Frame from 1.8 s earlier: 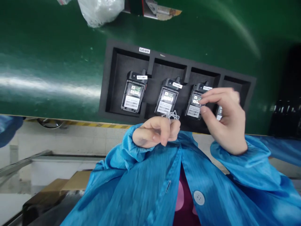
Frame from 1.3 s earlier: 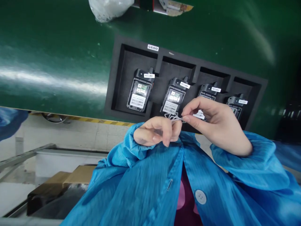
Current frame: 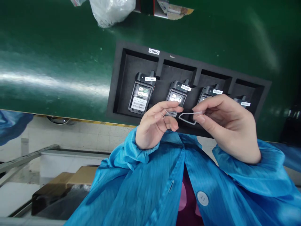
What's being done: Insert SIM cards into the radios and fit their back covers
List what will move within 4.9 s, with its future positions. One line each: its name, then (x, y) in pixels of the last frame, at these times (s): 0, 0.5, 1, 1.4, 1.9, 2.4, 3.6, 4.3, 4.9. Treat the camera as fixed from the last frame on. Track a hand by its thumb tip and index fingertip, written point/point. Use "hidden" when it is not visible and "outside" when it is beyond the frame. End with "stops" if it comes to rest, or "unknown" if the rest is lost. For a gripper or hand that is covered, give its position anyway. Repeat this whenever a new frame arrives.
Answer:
bunch of white gaskets: (168, 114) (149, 108) (144, 113) (145, 112) (147, 112) (146, 112) (136, 105) (141, 115) (145, 125)
white rectangular gasket: (190, 117) (182, 102) (168, 99) (165, 97) stops
black two-way radio: (177, 97) (177, 97) (166, 99) (165, 99) (165, 99) (166, 100) (167, 100) (163, 96) (163, 96)
left hand: (161, 114)/(175, 105) (167, 120)/(165, 113) (165, 119)/(162, 113) (160, 114)/(165, 104) (162, 116)/(167, 103) (164, 117)/(165, 104) (158, 110)/(159, 96) (145, 127)/(154, 104) (141, 139)/(161, 115)
right hand: (196, 118)/(197, 113) (188, 103)/(188, 104) (173, 98)/(173, 99) (169, 96)/(170, 96) (182, 100)/(176, 91) (184, 110)/(174, 100) (183, 106)/(170, 94) (169, 114)/(163, 106) (150, 119)/(152, 120)

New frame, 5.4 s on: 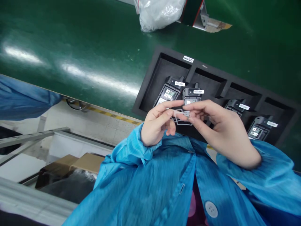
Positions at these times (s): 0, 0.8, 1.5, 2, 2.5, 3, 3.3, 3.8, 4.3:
bunch of white gaskets: (173, 115) (125, 98) (151, 92) (152, 92) (151, 94) (149, 93) (150, 89) (151, 86) (152, 85)
white rectangular gasket: (184, 118) (168, 94) stops
left hand: (173, 109)/(181, 102) (142, 104)/(153, 102) (155, 106)/(168, 97) (156, 107)/(167, 98) (155, 108)/(166, 98) (154, 109)/(163, 98) (156, 105)/(164, 92) (158, 103)/(166, 89) (158, 102)/(168, 88)
right hand: (191, 118)/(186, 112) (171, 97)/(173, 98) (175, 92)/(178, 94) (175, 91)/(178, 93) (181, 96)/(178, 93) (178, 110)/(171, 101) (182, 106)/(174, 96) (183, 103)/(175, 91) (183, 104)/(175, 92)

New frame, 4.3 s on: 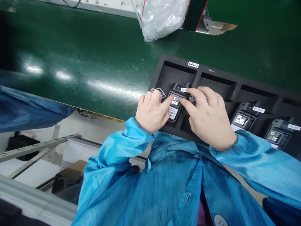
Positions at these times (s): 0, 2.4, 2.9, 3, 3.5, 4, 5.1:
bunch of white gaskets: (158, 93) hidden hidden (255, 129) (250, 127) (245, 126) (238, 131)
black radio back cover: hidden outside outside outside outside (290, 145) (282, 141)
right hand: (191, 111)/(182, 98) outside unknown

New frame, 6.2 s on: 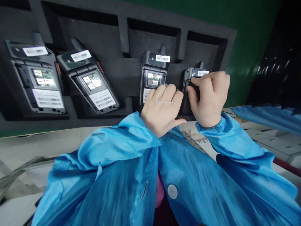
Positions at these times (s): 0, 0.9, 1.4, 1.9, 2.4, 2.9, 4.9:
bunch of white gaskets: (166, 95) (176, 95) (168, 85) (122, 78) (127, 85) (127, 86) (138, 72)
black two-way radio: (194, 88) (198, 81) stops
black radio back cover: (193, 95) (198, 86) stops
black radio back cover: hidden outside (299, 88) (187, 72) (153, 78) (154, 81) (158, 81)
left hand: (184, 120)/(179, 99) (182, 116)/(192, 98) (182, 109)/(184, 88) (150, 103)/(141, 76) (150, 103)/(140, 78) (149, 103)/(141, 81) (157, 99)/(165, 79)
right hand: (188, 90)/(190, 82) outside unknown

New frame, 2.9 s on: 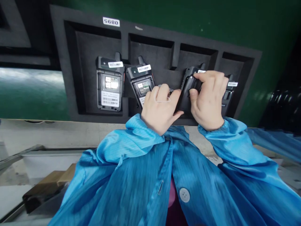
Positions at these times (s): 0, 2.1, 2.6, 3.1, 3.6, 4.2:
bunch of white gaskets: (164, 95) (179, 86) (173, 83) (144, 89) (122, 93) (127, 93)
black two-way radio: (142, 86) (142, 86) (142, 86) (150, 88) stops
black radio back cover: hidden hidden hidden (206, 71) (158, 90) (159, 92)
left hand: (179, 111)/(178, 92) (186, 109)/(195, 94) (179, 110)/(192, 83) (150, 114)/(135, 85) (148, 113)/(136, 92) (148, 113)/(137, 99)

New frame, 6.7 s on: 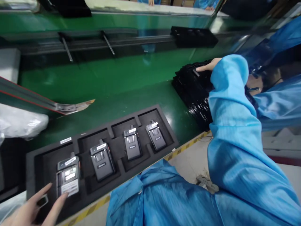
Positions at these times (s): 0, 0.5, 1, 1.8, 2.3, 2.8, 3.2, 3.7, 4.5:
bunch of white gaskets: hidden hidden (20, 212) (40, 196) (43, 195) (43, 194) outside (31, 189) (60, 133)
black two-way radio: (69, 177) (69, 177) (76, 177) (80, 171) (84, 168) (81, 174) (78, 174) stops
black radio back cover: (199, 71) (156, 100) (86, 147) (92, 164) (95, 164) (84, 177) (78, 179) stops
black foam tray: (112, 156) (112, 156) (112, 156) (112, 156) (112, 156) (112, 156) (117, 154) (137, 135) (133, 97)

